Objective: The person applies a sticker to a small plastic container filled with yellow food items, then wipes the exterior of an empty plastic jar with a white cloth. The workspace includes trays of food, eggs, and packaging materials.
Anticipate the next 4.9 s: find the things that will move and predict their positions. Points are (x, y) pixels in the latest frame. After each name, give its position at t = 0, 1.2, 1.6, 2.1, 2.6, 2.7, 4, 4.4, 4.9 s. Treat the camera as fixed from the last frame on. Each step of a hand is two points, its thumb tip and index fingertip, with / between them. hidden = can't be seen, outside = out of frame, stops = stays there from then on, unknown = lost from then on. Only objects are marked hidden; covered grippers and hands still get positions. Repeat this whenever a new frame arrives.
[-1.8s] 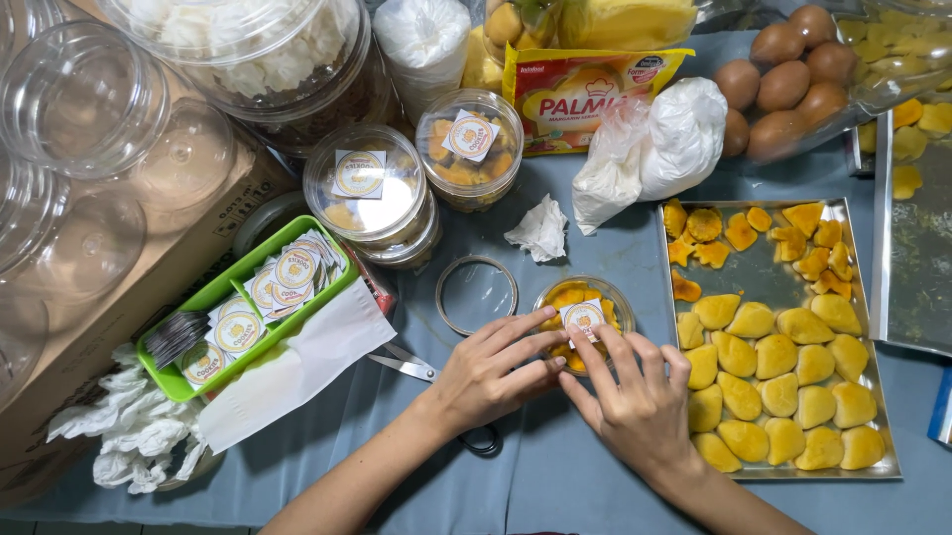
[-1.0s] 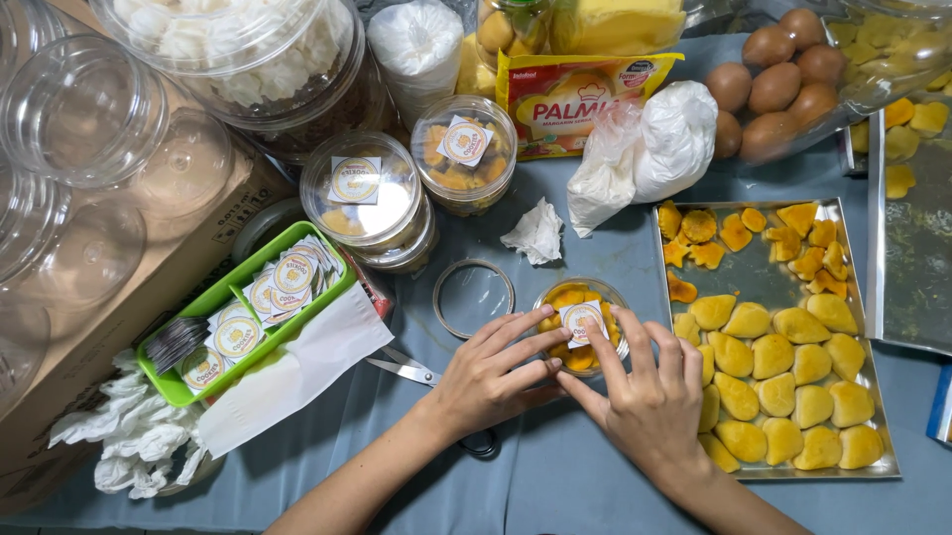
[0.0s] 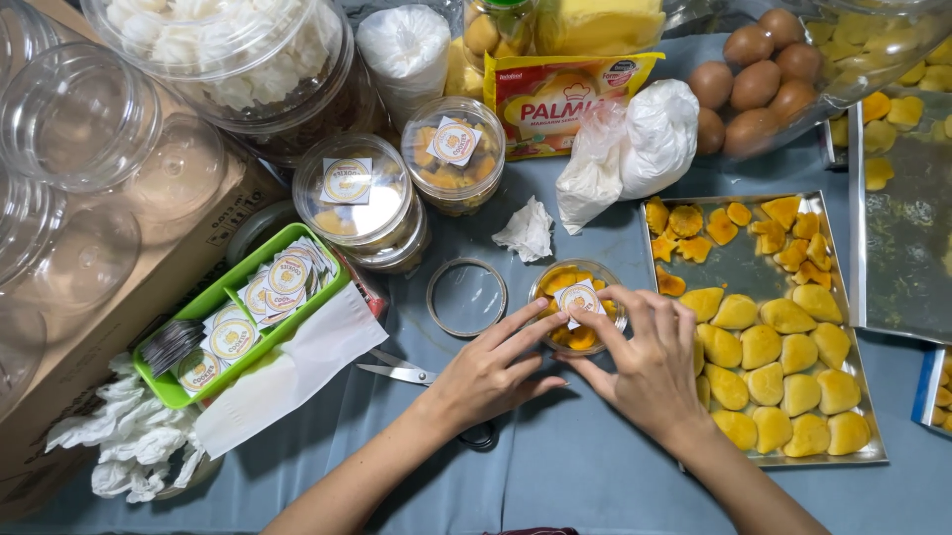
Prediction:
small labeled container of yellow cookies: (577, 306) (576, 293) (576, 298) (577, 241) (441, 107) stops
left hand: (568, 371)/(535, 363) (572, 365)/(538, 349) (580, 381)/(540, 355) (550, 378)/(530, 345) (543, 351)/(528, 350) (543, 351)/(528, 350) (481, 375)/(460, 394) (354, 353)/(357, 362) outside
right hand: (566, 352)/(576, 308) (570, 339)/(575, 304) (574, 341)/(595, 282) (550, 294)/(601, 221) (431, 163)/(437, 95) (428, 164)/(431, 95) (522, 378)/(539, 376) (521, 389)/(538, 387) (521, 388)/(537, 382)

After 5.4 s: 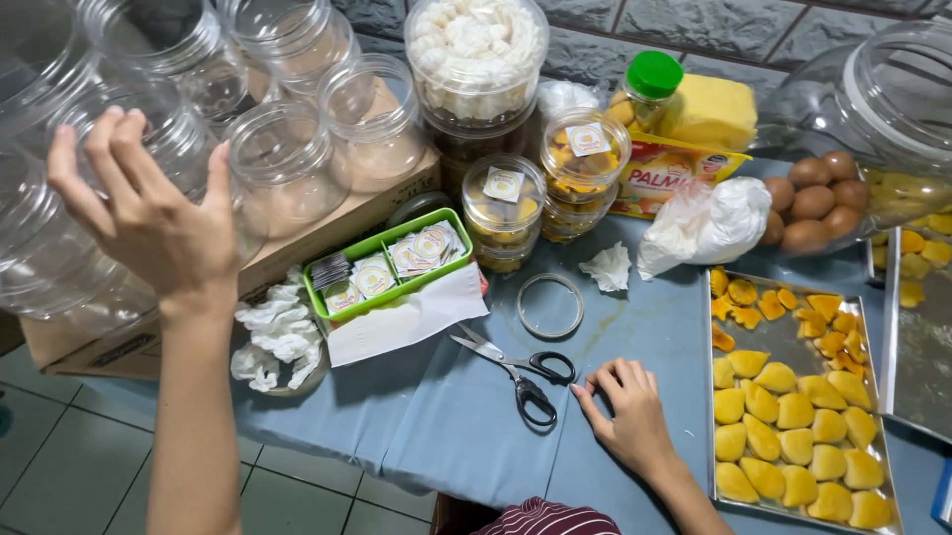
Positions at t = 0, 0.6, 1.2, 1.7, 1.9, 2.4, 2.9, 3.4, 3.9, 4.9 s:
empty clear plastic jar: (137, 156) (187, 162) (644, 350) (646, 359) (643, 361) (623, 355) (588, 300) (573, 289) (567, 302) (563, 281)
clear round plastic lid: (125, 137) (170, 151) (663, 327) (699, 359) (698, 362) (673, 369) (671, 358) (643, 338) (693, 340) (693, 340)
left hand: (228, 137)/(128, 119) (285, 200)/(179, 192) (621, 343)/(637, 299) (672, 406)/(664, 314) (656, 416)/(662, 321) (618, 335)/(653, 309) (579, 282)/(602, 248) (549, 278)/(579, 235) (528, 261)/(602, 249) (518, 257)/(565, 223)
right hand: (575, 391)/(590, 392) (577, 391)/(592, 393) (707, 402)/(700, 321) (690, 395)/(679, 340) (680, 389)/(694, 333) (598, 399)/(678, 339) (592, 352)/(682, 364) (588, 347)/(636, 320) (580, 355)/(609, 319) (607, 279)/(604, 268)

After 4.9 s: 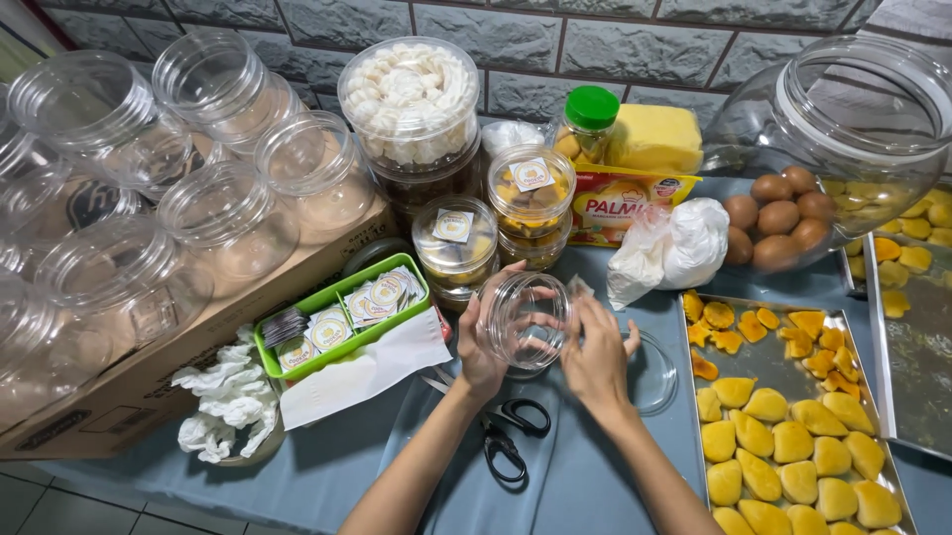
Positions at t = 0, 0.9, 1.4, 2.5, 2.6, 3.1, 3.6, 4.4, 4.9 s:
empty clear plastic jar: (527, 320) (636, 279) (641, 293) (616, 265) (621, 270) (632, 262) (662, 275) (643, 271) (647, 272)
crumpled white wiping tissue: (580, 293) (624, 227) (607, 289) (575, 282) (612, 236) (561, 304) (640, 233) (606, 329) (633, 269)
left hand: (471, 299)/(520, 261) (592, 228)/(656, 218) (556, 268)/(669, 212) (576, 236)/(622, 193) (601, 240)/(639, 207) (579, 228)/(637, 186) (632, 248)/(665, 200) (637, 263)/(649, 190) (646, 280)/(655, 185)
right hand: (571, 314)/(569, 303) (622, 403)/(611, 291) (585, 463)/(599, 324) (609, 429)/(571, 303) (636, 420)/(607, 266) (686, 517)/(613, 336) (666, 453)/(629, 256) (633, 366)/(609, 312) (610, 396)/(608, 265)

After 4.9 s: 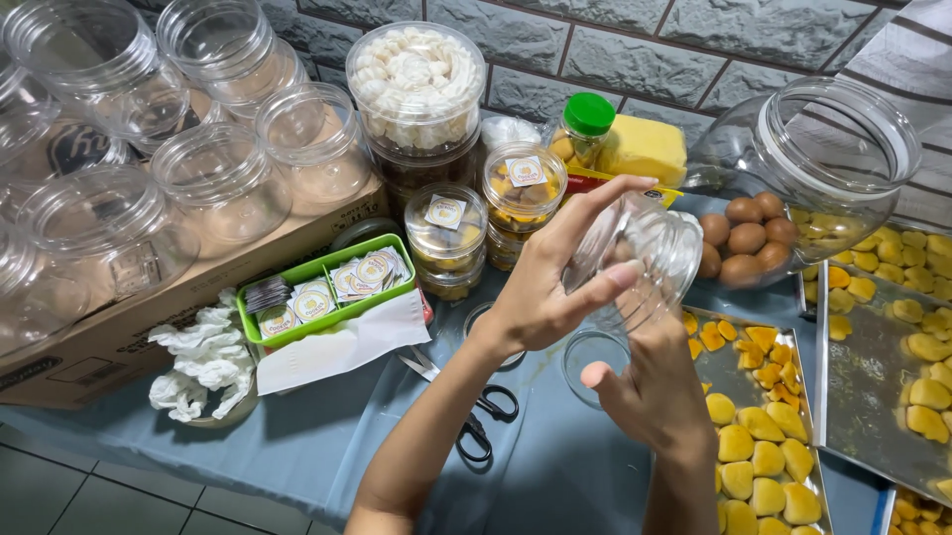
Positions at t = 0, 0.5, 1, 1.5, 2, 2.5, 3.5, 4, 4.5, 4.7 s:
empty clear plastic jar: (632, 263) (647, 266) (665, 290) (645, 318) (654, 306) (652, 310) (659, 278) (663, 280) (674, 279) (671, 273)
crumpled white wiping tissue: (625, 253) (637, 251) (657, 244) (615, 322) (684, 274) (628, 293) (657, 243) (654, 272) (682, 261) (675, 294)
left hand: (631, 269)/(648, 185) (615, 259)/(661, 195) (642, 290)/(681, 218) (645, 341)/(682, 245) (654, 349)/(682, 227) (653, 339)/(686, 236) (645, 276)/(654, 205) (651, 284)/(659, 205) (682, 339)/(673, 217) (680, 351)/(661, 208)
right hand: (587, 371)/(595, 256) (826, 403)/(672, 270) (620, 399)/(653, 252) (603, 351)/(603, 290) (779, 387)/(660, 288) (800, 488)/(632, 364) (635, 334)/(654, 247) (799, 332)/(681, 274) (815, 378)/(693, 306) (805, 351)/(713, 299)

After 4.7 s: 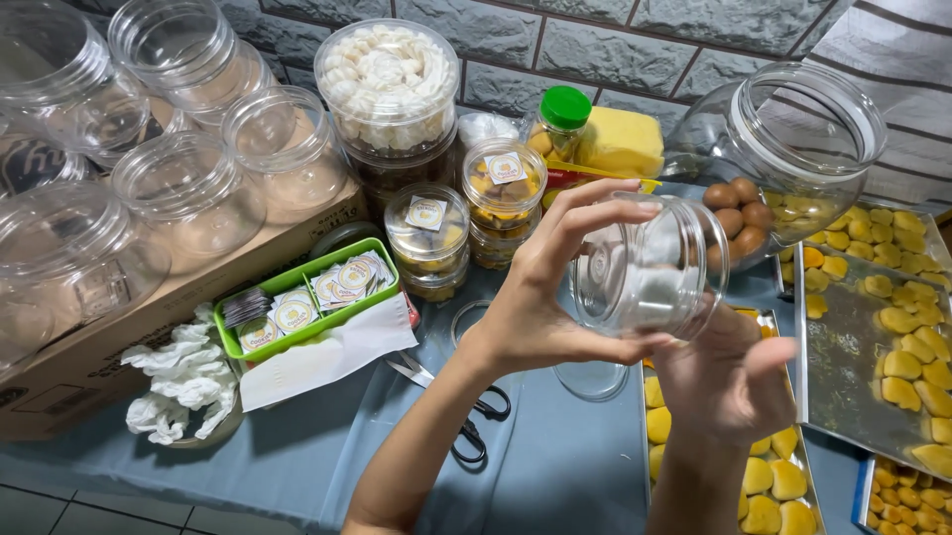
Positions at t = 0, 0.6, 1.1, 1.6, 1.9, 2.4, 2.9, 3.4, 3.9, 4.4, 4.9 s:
empty clear plastic jar: (649, 270) (608, 240) (633, 272) (594, 230) (634, 272) (634, 287) (621, 299) (608, 250) (630, 281) (576, 225) (645, 302)
crumpled white wiping tissue: (654, 290) (695, 231) (683, 207) (631, 269) (686, 239) (727, 241) (678, 237) (609, 286) (619, 288) (786, 245) (651, 253)
left hand: (662, 348)/(635, 207) (653, 311)/(580, 161) (654, 301)/(633, 236) (622, 284)/(578, 213) (627, 330)/(661, 267) (651, 351)/(630, 261) (637, 359)/(635, 265) (619, 295)/(614, 216) (627, 342)/(659, 244) (537, 227)/(547, 151) (630, 278)/(669, 222)
right hand: (783, 340)/(692, 293) (668, 296)/(682, 257) (645, 283)/(662, 223) (623, 297)/(604, 287) (663, 272)/(664, 257) (706, 292)/(720, 270) (683, 271)/(676, 257) (631, 328)/(598, 314) (631, 314)/(599, 301) (767, 270)/(798, 264) (629, 306)/(630, 296)

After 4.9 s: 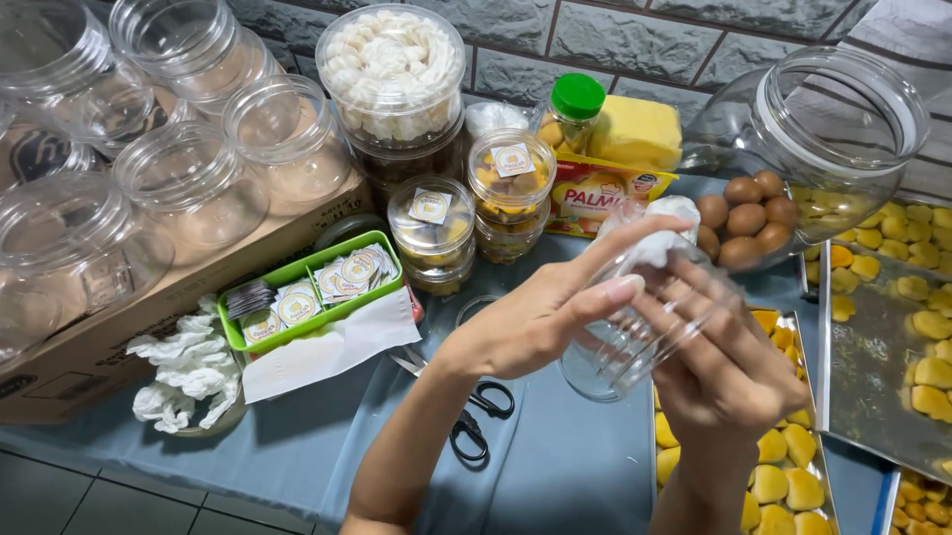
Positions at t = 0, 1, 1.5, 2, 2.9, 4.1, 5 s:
empty clear plastic jar: (650, 309) (659, 301) (675, 312) (674, 341) (673, 322) (643, 325) (656, 314)
crumpled white wiping tissue: (659, 256) (619, 280) (664, 285) (621, 349) (614, 312) (607, 309) (659, 285)
left hand: (634, 284)/(679, 223) (662, 315)/(661, 219) (670, 331)/(684, 230) (677, 380)/(711, 268) (661, 325)/(686, 237) (657, 333)/(670, 256) (662, 333)/(667, 239)
right hand: (635, 311)/(636, 301) (629, 310)/(639, 274) (666, 314)/(676, 301) (656, 351)/(644, 331) (618, 345)/(631, 320) (623, 335)/(613, 322) (633, 329)/(625, 328)

